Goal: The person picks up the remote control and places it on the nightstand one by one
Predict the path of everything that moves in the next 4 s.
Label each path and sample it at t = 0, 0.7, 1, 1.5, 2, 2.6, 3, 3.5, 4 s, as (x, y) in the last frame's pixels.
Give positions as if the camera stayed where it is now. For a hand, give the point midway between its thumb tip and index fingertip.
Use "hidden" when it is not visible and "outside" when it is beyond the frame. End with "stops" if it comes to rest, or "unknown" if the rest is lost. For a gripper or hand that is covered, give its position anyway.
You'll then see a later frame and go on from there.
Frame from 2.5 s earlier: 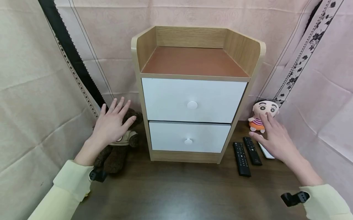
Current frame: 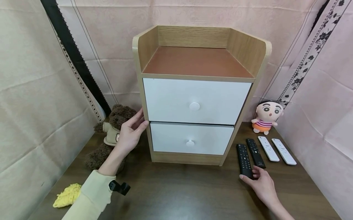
large black remote control: (244, 161) (244, 161) (244, 160) (245, 160) (247, 161) (256, 154) (262, 149) (276, 143) (285, 135)
right hand: (246, 170) (244, 171) (245, 173) (248, 173) (253, 172) (262, 168) (270, 164) (288, 161) (297, 155)

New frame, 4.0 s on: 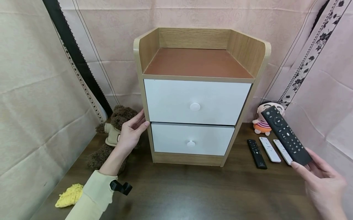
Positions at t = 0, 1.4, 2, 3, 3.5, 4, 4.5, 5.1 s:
large black remote control: (286, 135) (233, 83) (209, 63) (177, 50) (176, 53) (172, 60) (172, 59) (168, 60)
right hand: (297, 156) (249, 105) (220, 81) (182, 63) (178, 65) (173, 67) (168, 67) (170, 65)

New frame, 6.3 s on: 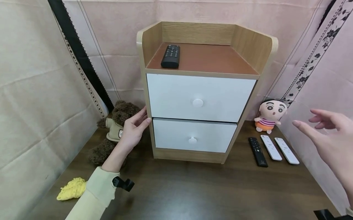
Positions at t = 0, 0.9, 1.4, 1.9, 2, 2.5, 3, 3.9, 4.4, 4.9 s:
right hand: (302, 116) (279, 148) (268, 157) (266, 162) (266, 162) (262, 161) (261, 162) (261, 162) (262, 164) (270, 162)

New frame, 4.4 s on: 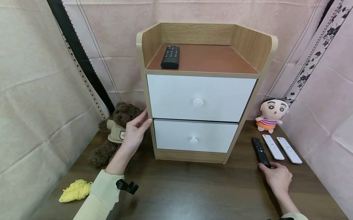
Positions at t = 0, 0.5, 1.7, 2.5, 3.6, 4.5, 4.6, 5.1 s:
slim black remote control: (261, 153) (266, 153) (286, 140) (297, 126) (291, 106) (249, 67) (248, 61) (218, 50)
right hand: (265, 164) (272, 162) (294, 154) (311, 143) (308, 125) (266, 88) (262, 82) (228, 66)

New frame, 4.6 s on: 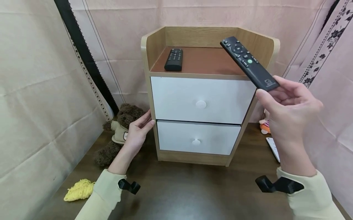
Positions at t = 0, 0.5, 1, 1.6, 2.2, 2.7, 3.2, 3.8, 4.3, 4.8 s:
slim black remote control: (249, 64) (220, 53) (205, 51) (200, 58) (196, 60) stops
right hand: (264, 84) (230, 68) (208, 60) (198, 61) (195, 64) (194, 64) (191, 64) (190, 65) (208, 59) (252, 82)

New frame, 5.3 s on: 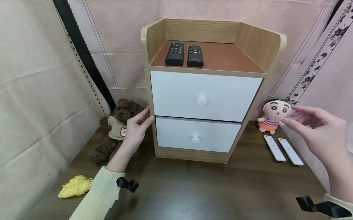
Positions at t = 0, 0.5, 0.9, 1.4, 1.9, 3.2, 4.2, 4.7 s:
white remote control: (275, 148) (275, 148) (275, 148) (275, 148) (275, 148) (276, 149) (286, 155) (295, 147)
right hand: (287, 113) (276, 138) (281, 146) (281, 153) (280, 155) (279, 157) (290, 161) (298, 156)

